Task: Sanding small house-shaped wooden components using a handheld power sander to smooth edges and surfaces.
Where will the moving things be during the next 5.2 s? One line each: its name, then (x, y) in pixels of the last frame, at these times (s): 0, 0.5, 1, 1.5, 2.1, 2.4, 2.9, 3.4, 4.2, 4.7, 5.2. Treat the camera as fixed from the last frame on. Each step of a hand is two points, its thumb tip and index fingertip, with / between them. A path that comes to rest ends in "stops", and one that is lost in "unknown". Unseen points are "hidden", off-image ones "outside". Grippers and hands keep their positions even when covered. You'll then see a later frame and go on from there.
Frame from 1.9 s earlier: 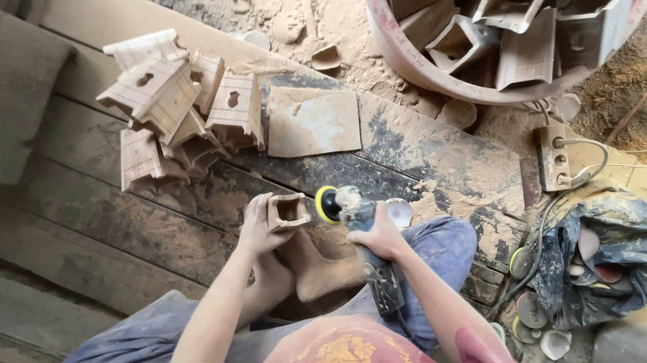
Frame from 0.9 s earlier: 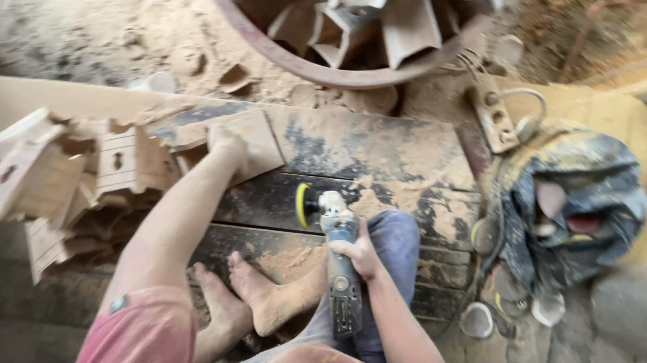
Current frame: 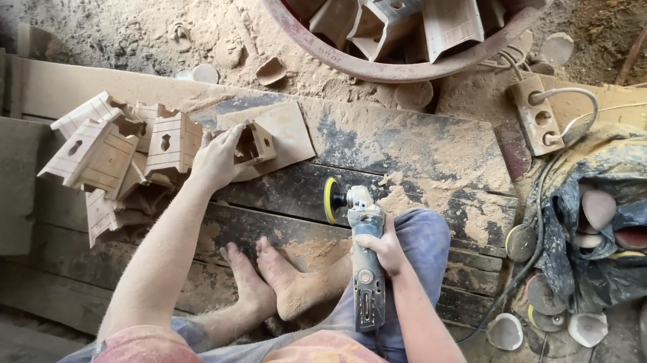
handheld power sander with yellow disc: (366, 250) (364, 246) (363, 248) (364, 247) (361, 247) (361, 247) (367, 252) (366, 262) (338, 297) (319, 291) (365, 276)
small hollow house-shaped wooden piece: (250, 146) (249, 145) (250, 146) (250, 146) (247, 146) (241, 146) (259, 175) (272, 192) (250, 253) (252, 251) (246, 205)
left hand: (244, 169)/(239, 125) (249, 170)/(237, 123) (248, 171)/(240, 124) (250, 171)/(238, 124) (250, 172)/(237, 121) (248, 152)/(224, 114) (244, 177)/(234, 168) (281, 194)/(252, 159) (259, 274)/(238, 232) (262, 271)/(243, 229) (245, 202)/(228, 180)
right hand: (349, 241)/(366, 219) (349, 238)/(366, 217) (347, 237)/(364, 217) (352, 234)/(368, 215) (347, 235)/(364, 217) (348, 237)/(365, 216) (358, 243)/(373, 223) (354, 248)/(371, 225) (314, 296)/(337, 258) (297, 293)/(316, 256) (349, 267)/(363, 245)

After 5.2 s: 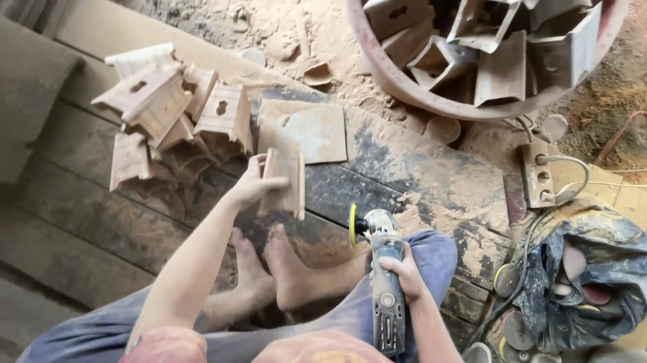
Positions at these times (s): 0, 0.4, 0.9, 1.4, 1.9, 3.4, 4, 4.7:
handheld power sander with yellow disc: (386, 272) (384, 258) (383, 260) (383, 267) (386, 267) (383, 298) (370, 301) (361, 293)
small hollow house-shaped wooden piece: (283, 184) (300, 137) (303, 126) (304, 130) (308, 127) (299, 229) (300, 228) (297, 222)
left hand: (286, 180)/(269, 156) (293, 117)/(296, 136) (287, 98)/(277, 101) (305, 150)/(305, 99) (312, 144)/(303, 94) (293, 217)/(307, 204) (315, 204)/(317, 209) (324, 205)/(323, 212)
right hand: (374, 261)/(387, 245) (376, 250)/(388, 236) (375, 250)/(386, 236) (377, 255)/(388, 238) (382, 257)/(391, 238) (360, 300)/(397, 260) (346, 295)/(376, 256) (340, 292)/(366, 257)

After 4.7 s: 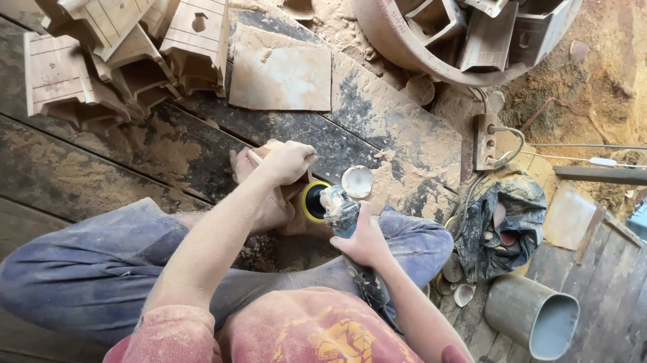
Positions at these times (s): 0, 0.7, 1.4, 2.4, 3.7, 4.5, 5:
handheld power sander with yellow disc: (354, 242) (356, 234) (361, 236) (355, 235) (358, 229) (354, 242) (342, 238)
left hand: (314, 156)/(311, 164) (312, 151)/(315, 153) (316, 154)/(317, 156) (315, 154)/(318, 153) (317, 155)/(319, 154) (312, 144)/(311, 148) (312, 141)/(310, 146)
right hand: (335, 242)/(357, 209) (338, 234)/(363, 207) (339, 231)/(365, 208) (335, 232)/(360, 207) (337, 227)/(362, 203) (337, 246)/(358, 216) (323, 244)/(344, 211)

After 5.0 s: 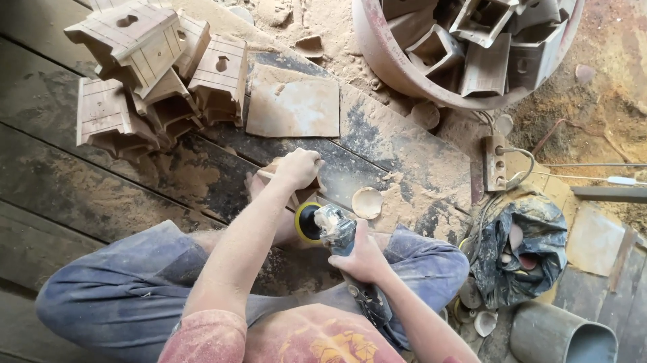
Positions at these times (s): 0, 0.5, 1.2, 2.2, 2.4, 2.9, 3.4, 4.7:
handheld power sander with yellow disc: (350, 254) (355, 253) (356, 257) (355, 258) (350, 260) (352, 260) (350, 254) (373, 267)
left hand: (320, 162)/(319, 166) (321, 162)/(320, 165) (322, 161)/(321, 164) (322, 163)/(321, 165) (322, 163)/(321, 164) (323, 164)/(321, 164) (322, 164)/(321, 165) (264, 187)/(270, 169)
right hand: (331, 259)/(351, 227) (338, 256)/(359, 229) (336, 260)/(359, 232) (335, 260)/(359, 232) (331, 259)/(353, 229) (332, 261)/(355, 235) (331, 260)/(354, 231) (357, 268)/(382, 243)

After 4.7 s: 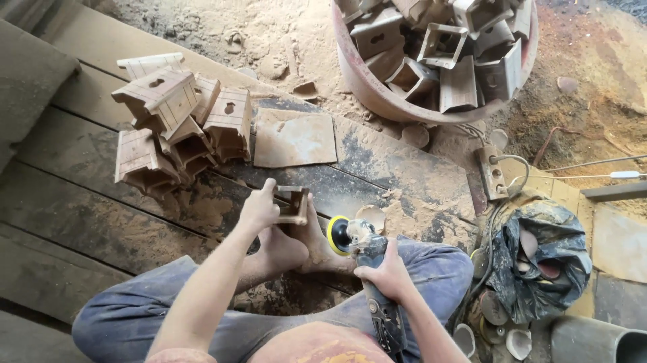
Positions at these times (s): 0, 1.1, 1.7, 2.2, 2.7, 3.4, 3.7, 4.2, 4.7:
handheld power sander with yellow disc: (374, 270) (362, 254) (356, 252) (358, 251) (364, 245) (364, 245) (357, 245) stops
left hand: (269, 206)/(274, 190) (310, 191)/(310, 197) (317, 190)/(314, 197) stops
right hand: (357, 271)/(381, 248) (345, 258)/(363, 228) (338, 256)/(358, 230) (339, 257)/(359, 227) (343, 249)/(366, 225) stops

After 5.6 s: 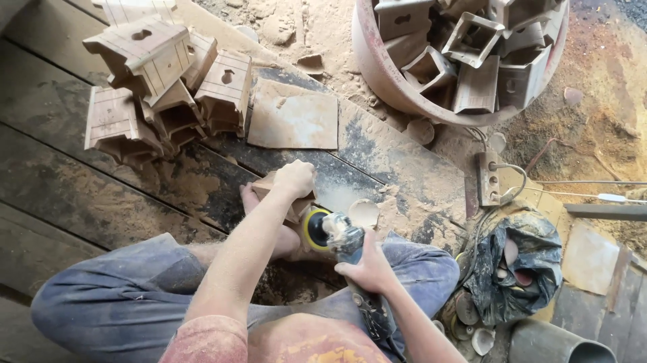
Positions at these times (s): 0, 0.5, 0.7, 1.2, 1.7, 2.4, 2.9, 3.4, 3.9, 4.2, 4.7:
handheld power sander with yellow disc: (357, 262) (345, 260) (346, 255) (344, 264) (354, 260) (347, 259) (345, 262) (344, 262) (347, 261) stops

